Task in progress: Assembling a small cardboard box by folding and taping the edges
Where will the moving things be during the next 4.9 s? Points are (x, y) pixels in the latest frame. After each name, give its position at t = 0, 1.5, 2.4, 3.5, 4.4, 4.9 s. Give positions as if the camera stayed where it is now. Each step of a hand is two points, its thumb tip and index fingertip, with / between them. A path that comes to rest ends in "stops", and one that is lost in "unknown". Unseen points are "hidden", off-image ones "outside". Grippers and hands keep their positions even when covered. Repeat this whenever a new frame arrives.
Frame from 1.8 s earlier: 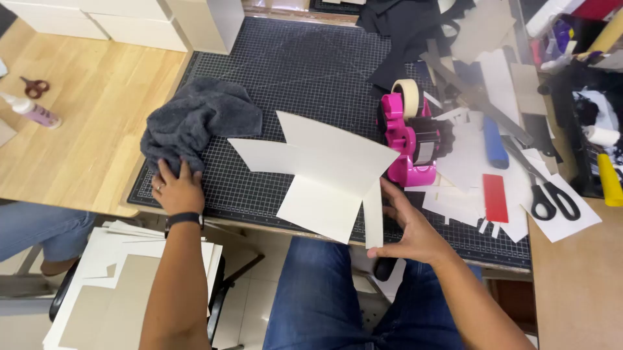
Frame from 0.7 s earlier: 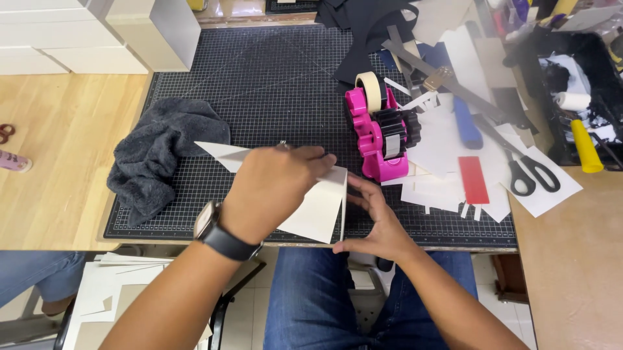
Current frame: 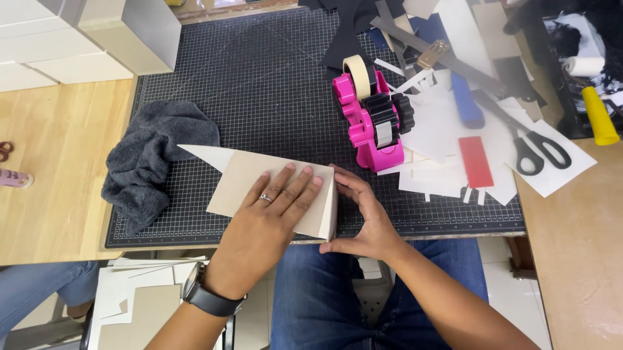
left hand: (288, 224)/(318, 182) (297, 218)/(323, 185) (298, 220)/(323, 186) (316, 241)/(322, 189) (319, 245)/(320, 198) (318, 243)/(320, 198)
right hand: (319, 254)/(336, 177) (314, 247)/(333, 184) (313, 248)/(332, 186) (314, 244)/(332, 185) (318, 241)/(330, 197) (317, 241)/(330, 196)

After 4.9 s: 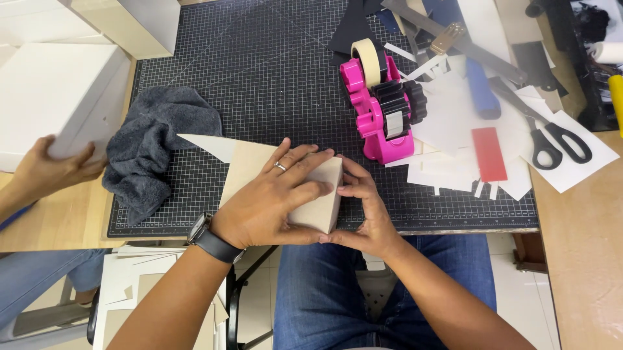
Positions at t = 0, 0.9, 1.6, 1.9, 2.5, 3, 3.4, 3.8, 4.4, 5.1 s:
left hand: (326, 241)/(328, 193) (325, 244)/(328, 195) (325, 243)/(325, 197) (325, 243)/(324, 196) (324, 241)/(324, 196) (320, 244)/(330, 193) (322, 221)/(326, 194) (329, 243)/(326, 224) (332, 239)/(327, 227) (325, 222)/(325, 221)
right hand: (324, 238)/(339, 192) (325, 238)/(339, 191) (324, 240)/(351, 163) (321, 237)/(347, 161) (327, 236)/(336, 200) (327, 238)/(337, 200) (323, 239)/(337, 199) (321, 239)/(338, 199) (320, 240)/(342, 194) (320, 245)/(342, 184)

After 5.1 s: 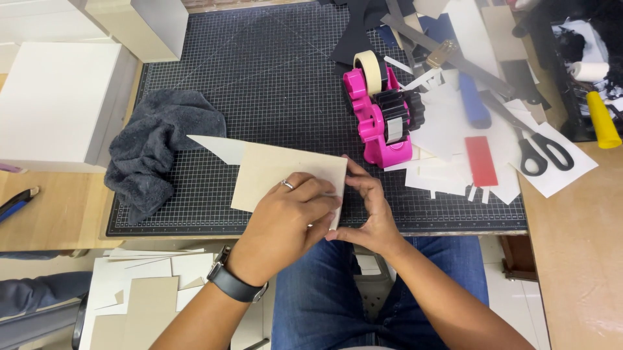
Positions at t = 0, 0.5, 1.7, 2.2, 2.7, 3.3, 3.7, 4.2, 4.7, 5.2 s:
piece of masking tape: (394, 130) (394, 130) (341, 218) (335, 214) stops
left hand: (332, 215)/(331, 214) (320, 209)/(330, 219) (325, 207)/(337, 196) (328, 212)/(341, 183) (328, 219)/(341, 183) (325, 234)/(329, 206) (315, 221)/(334, 198) (315, 219)/(334, 197) (317, 220)/(334, 198) (323, 224)/(330, 201)
right hand: (324, 239)/(347, 181) (345, 241)/(356, 173) (364, 219)/(355, 215) (352, 212)/(345, 213) (351, 213)/(343, 213) (348, 212)/(347, 215) (341, 212)/(343, 218) (338, 210)/(355, 213) (342, 202)/(352, 199) (340, 198)/(357, 179)

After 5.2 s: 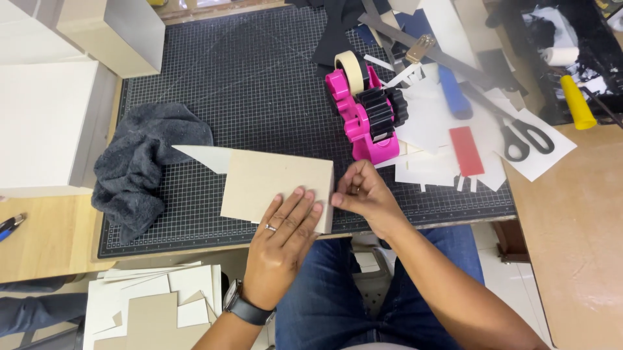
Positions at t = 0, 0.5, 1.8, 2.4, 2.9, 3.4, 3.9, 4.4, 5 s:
piece of masking tape: hidden hidden (379, 125) (334, 172) (333, 170) (336, 171) (331, 174) (334, 169) (333, 175)
left hand: (316, 229)/(321, 205) (312, 191)/(325, 169) (313, 185)/(326, 170) (321, 173)/(320, 170) (327, 173)/(321, 166) (331, 158)/(321, 158) (338, 189)/(331, 177) (337, 178)/(330, 175) (339, 206)/(331, 179)
right hand: (332, 201)/(347, 180) (403, 85)/(393, 83) (382, 121)/(391, 122) (352, 175)/(344, 175) (349, 174)/(341, 175) (347, 174)/(340, 175) (339, 175)/(337, 180) (338, 171)/(339, 162) (337, 165)/(334, 163)

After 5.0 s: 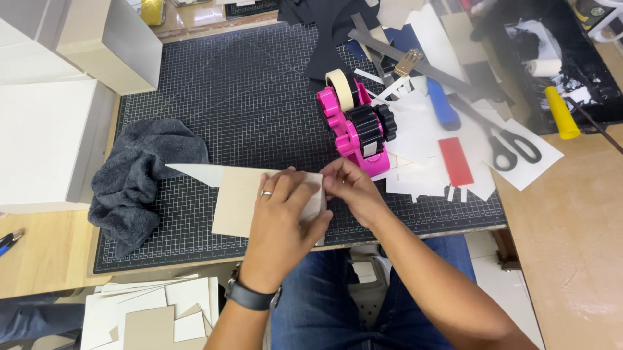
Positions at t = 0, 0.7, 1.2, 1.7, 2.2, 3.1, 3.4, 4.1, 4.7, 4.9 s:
red plastic squeegee: (456, 161) (456, 161) (456, 161) (456, 161) (456, 161) (456, 161) (456, 161) (456, 161) (464, 148) (449, 143)
piece of masking tape: (370, 149) (369, 150) (341, 195) (325, 203) (322, 203) (323, 205) (322, 204) (315, 206) stops
left hand: (326, 214)/(318, 188) (298, 202)/(306, 194) (296, 199)/(308, 190) (305, 205)/(309, 190) (310, 209)/(310, 189) (313, 198)/(308, 187) (326, 202)/(309, 200) (331, 208)/(313, 195) (330, 268)/(313, 225) (324, 302)/(307, 271)
right hand: (327, 174)/(324, 172) (371, 151)/(380, 148) (352, 195)/(349, 193) (335, 202)/(332, 203) (333, 203)/(329, 202) (328, 200)/(327, 206) (326, 203)/(325, 209) (347, 186)/(356, 185) (464, 156)/(471, 143) (451, 150)/(463, 130)

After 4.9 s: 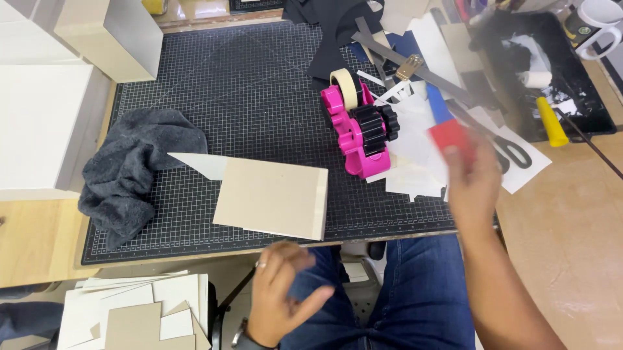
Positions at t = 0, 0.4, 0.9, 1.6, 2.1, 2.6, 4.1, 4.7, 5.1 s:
folded cardboard box: (271, 196) (271, 193) (269, 196) (262, 197) (263, 213) (292, 233) (259, 156) (257, 159) (268, 152)
red plastic squeegee: (452, 141) (309, 204) (313, 196) (355, 178) (318, 140) (294, 155) (198, 109) (180, 120) (170, 169)
left hand: (331, 291)/(313, 261) (334, 208)/(328, 203) (334, 204)/(330, 205) (318, 217)/(310, 184) (294, 235)/(291, 202) (262, 238)/(258, 206) (239, 155)/(242, 146) (241, 151)/(246, 143) (267, 166)/(254, 147)
right hand: (454, 148)/(465, 129) (331, 208)/(312, 192) (330, 201)/(318, 179) (359, 186)/(367, 163) (328, 145)/(334, 127) (317, 159)/(317, 126) (227, 110)/(215, 102) (221, 122)/(205, 112) (207, 164)/(197, 158)

